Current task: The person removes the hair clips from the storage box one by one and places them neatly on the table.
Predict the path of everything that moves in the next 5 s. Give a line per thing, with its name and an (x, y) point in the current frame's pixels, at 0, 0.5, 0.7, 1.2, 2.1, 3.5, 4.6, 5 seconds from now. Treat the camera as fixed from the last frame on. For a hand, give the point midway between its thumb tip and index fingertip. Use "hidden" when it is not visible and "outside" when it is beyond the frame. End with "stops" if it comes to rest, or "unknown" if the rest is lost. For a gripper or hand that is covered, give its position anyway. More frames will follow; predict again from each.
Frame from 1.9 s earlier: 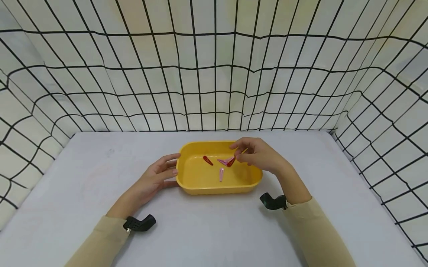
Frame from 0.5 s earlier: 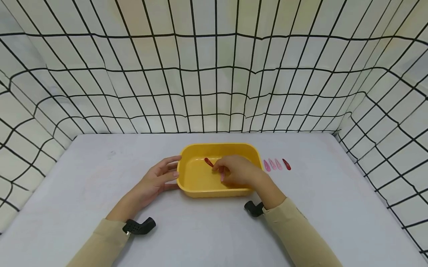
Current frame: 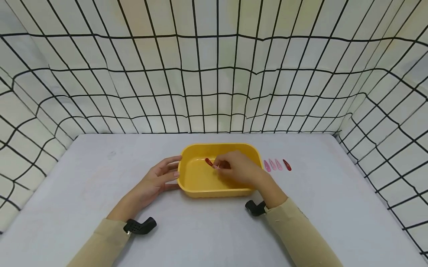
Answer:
light pink hair clip: (217, 169) (220, 160) (220, 157) (225, 148) (254, 150) (279, 141) (285, 146) (286, 148)
right hand: (208, 170) (210, 161) (209, 157) (215, 147) (244, 148) (268, 139) (274, 143) (275, 145)

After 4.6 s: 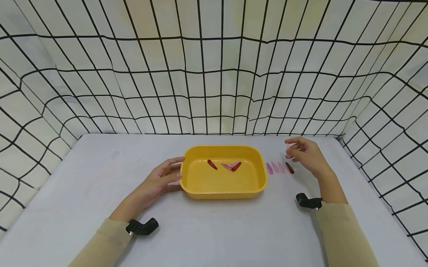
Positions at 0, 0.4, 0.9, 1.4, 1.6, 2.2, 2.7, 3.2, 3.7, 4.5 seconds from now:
light pink hair clip: (288, 148) (289, 150) (293, 154) (294, 162) (293, 163) (288, 165) (290, 167) hidden hidden hidden
right hand: (277, 146) (278, 148) (281, 151) (284, 159) (282, 161) (275, 162) (279, 163) (270, 164) (270, 163) (240, 152)

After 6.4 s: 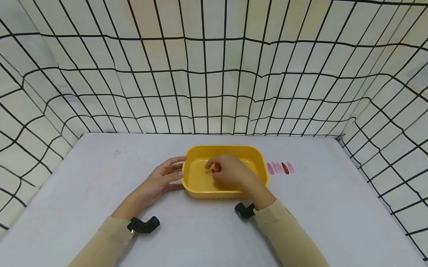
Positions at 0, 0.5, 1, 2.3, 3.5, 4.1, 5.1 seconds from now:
dark red hair clip: (217, 168) (230, 160) (247, 154) (274, 140) (269, 147) (269, 151) (296, 160)
right hand: (203, 172) (223, 163) (241, 158) (260, 140) (259, 143) (259, 147) (285, 155)

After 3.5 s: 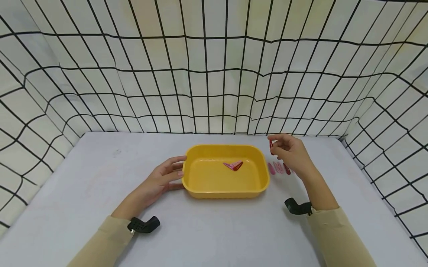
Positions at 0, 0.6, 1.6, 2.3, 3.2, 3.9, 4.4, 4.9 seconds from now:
dark red hair clip: (271, 147) (270, 151) (298, 160) (300, 166) hidden (300, 166) stops
right hand: (260, 143) (260, 147) (287, 156) (286, 157) (239, 141) (227, 165) (227, 166) (226, 157)

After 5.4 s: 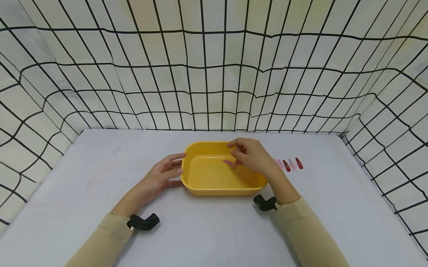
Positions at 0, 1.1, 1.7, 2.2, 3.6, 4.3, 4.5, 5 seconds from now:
dark red hair clip: (235, 150) (232, 151) (233, 150) (230, 150) (274, 148) (304, 149) (308, 150) (307, 162)
right hand: (222, 151) (222, 150) (223, 149) (222, 150) (266, 144) (294, 147) (298, 148) (296, 158)

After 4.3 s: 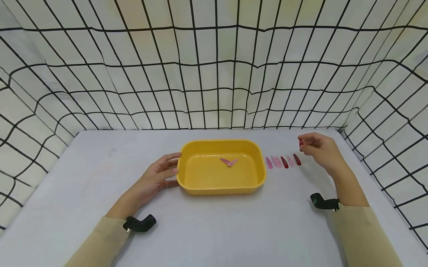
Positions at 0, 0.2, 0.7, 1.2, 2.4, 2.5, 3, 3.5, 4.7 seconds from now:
dark red hair clip: (301, 145) (306, 146) (305, 158) stops
right hand: (291, 143) (296, 144) (294, 155) (295, 155) (221, 152) (221, 155) (220, 166) (221, 170) (223, 173)

